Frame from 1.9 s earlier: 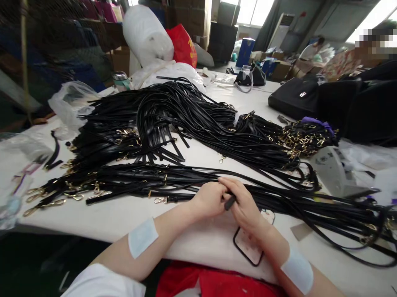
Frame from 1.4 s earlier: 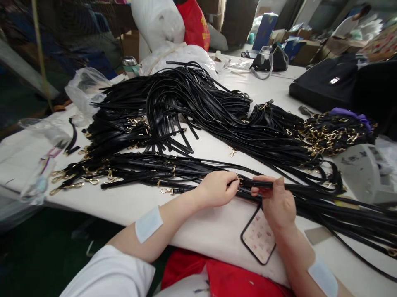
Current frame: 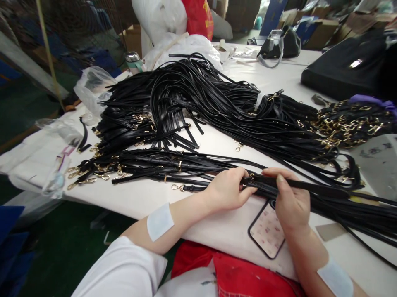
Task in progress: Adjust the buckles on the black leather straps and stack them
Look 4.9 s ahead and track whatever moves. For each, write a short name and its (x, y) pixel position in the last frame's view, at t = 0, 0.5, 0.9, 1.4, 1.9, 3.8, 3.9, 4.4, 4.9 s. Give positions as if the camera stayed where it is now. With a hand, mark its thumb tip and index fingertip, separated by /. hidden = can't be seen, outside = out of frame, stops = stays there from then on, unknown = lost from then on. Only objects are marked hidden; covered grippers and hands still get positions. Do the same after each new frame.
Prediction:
black leather strap with gold buckle: (254, 177) (259, 184) (256, 185) (255, 183) (252, 181) (249, 177) (247, 176) (248, 189) (249, 187)
left hand: (251, 186)/(247, 182) (258, 191)/(253, 185) (258, 191)/(255, 185) (260, 190)/(259, 183) (259, 188)/(254, 181) (247, 172)/(232, 181) (239, 164)/(224, 173) (239, 196)/(238, 186) (240, 192)/(238, 185)
right hand: (276, 177)/(269, 172) (273, 177)/(269, 188) (262, 184)/(262, 195) (261, 183)/(256, 193) (261, 183)/(258, 184) (263, 190)/(264, 182) (263, 189)/(265, 183) (267, 192)/(257, 197) (262, 191)/(258, 201)

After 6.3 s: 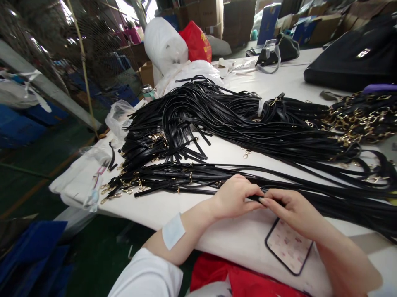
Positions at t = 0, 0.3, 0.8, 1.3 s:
black leather strap with gold buckle: (261, 197) (263, 196) (231, 178) (229, 176)
left hand: (268, 208)/(263, 199) (264, 205)/(261, 196) (215, 173)/(205, 173) (183, 148)/(184, 150)

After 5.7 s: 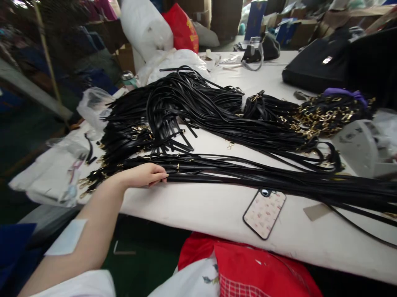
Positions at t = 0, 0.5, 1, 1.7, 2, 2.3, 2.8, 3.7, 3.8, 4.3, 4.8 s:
long black leather strap: hidden hidden (212, 182) (218, 179) (231, 168) (234, 157) (237, 155) (270, 168) (266, 168) (264, 165) (263, 167)
short black strap with gold buckle: hidden hidden hidden hidden (207, 132) (223, 147) (227, 145) (236, 167) (236, 168) (235, 165) (235, 164)
left hand: (170, 176)/(165, 184) (208, 178)/(205, 185) (202, 186)/(200, 188) (186, 131)/(183, 129) (208, 133)/(209, 137) (221, 137)/(226, 151) (233, 146)/(232, 152) (244, 172)/(237, 175) (244, 172)/(238, 175) (241, 167)/(241, 165) (238, 167)/(244, 165)

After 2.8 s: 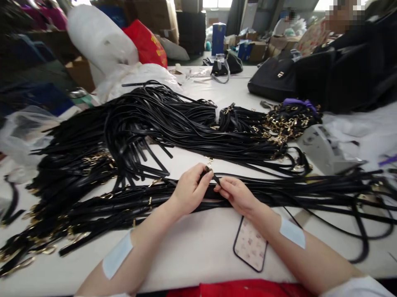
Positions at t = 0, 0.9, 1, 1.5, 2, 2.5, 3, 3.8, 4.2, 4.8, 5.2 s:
long black leather strap: (218, 181) (254, 191) (250, 192) (248, 189) (247, 191) (247, 199) (248, 197) (245, 196) (247, 193) (252, 194) (246, 196)
short black strap with gold buckle: (205, 172) (219, 194) (220, 196) (218, 192) (218, 191) (221, 194) (223, 198) (221, 200) (224, 199) (227, 200) (227, 198)
left hand: (212, 174)/(212, 179) (228, 200)/(222, 203) (228, 200)/(223, 203) (224, 195)/(224, 191) (221, 195)/(227, 190) (222, 196)/(223, 188) (227, 199)/(227, 188) (226, 201)/(228, 187) (226, 201)/(231, 189) (236, 205)/(233, 197) (237, 205)/(234, 197)
right hand: (220, 181)/(217, 191) (280, 183)/(251, 185) (263, 181)/(247, 185) (244, 185)/(238, 184) (242, 189)/(237, 188) (236, 199)/(232, 194) (245, 196)/(240, 192) (245, 195)/(239, 191) (240, 193)/(232, 194) (270, 185)/(249, 188) (241, 190)/(241, 201)

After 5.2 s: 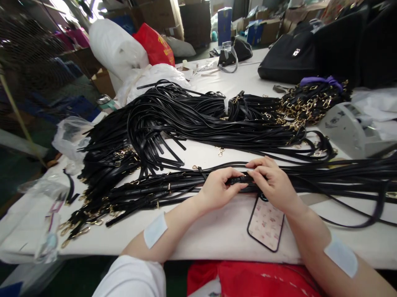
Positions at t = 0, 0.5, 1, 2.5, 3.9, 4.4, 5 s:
long black leather strap: (256, 177) (254, 184) (249, 180) (252, 191) (255, 190) (238, 184) (250, 186)
short black strap with gold buckle: (237, 180) (240, 186) (235, 182) (222, 188) (239, 189) (236, 187) (232, 185)
left hand: (246, 185)/(244, 179) (251, 191)/(247, 184) (248, 188)/(245, 181) (229, 199)/(230, 188) (247, 197)/(248, 185) (238, 191)/(242, 182) (239, 190)/(238, 182)
right hand: (251, 172)/(251, 182) (249, 177)/(247, 187) (247, 178)/(247, 185) (253, 194)/(246, 191) (246, 187)/(253, 203) unknown

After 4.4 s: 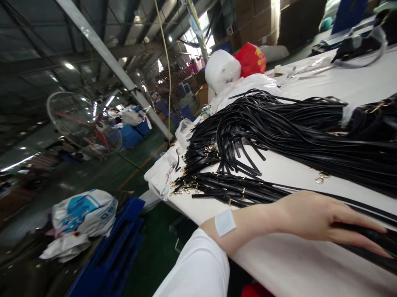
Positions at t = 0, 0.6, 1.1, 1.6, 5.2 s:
long black leather strap: (369, 235) outside outside (341, 217) hidden
short black strap with gold buckle: (360, 237) (350, 230) (369, 230) (219, 177) hidden
left hand: (369, 247)/(379, 237) (370, 246)/(365, 233) (364, 226)/(345, 217) (223, 180)/(217, 174) (289, 223)/(279, 222)

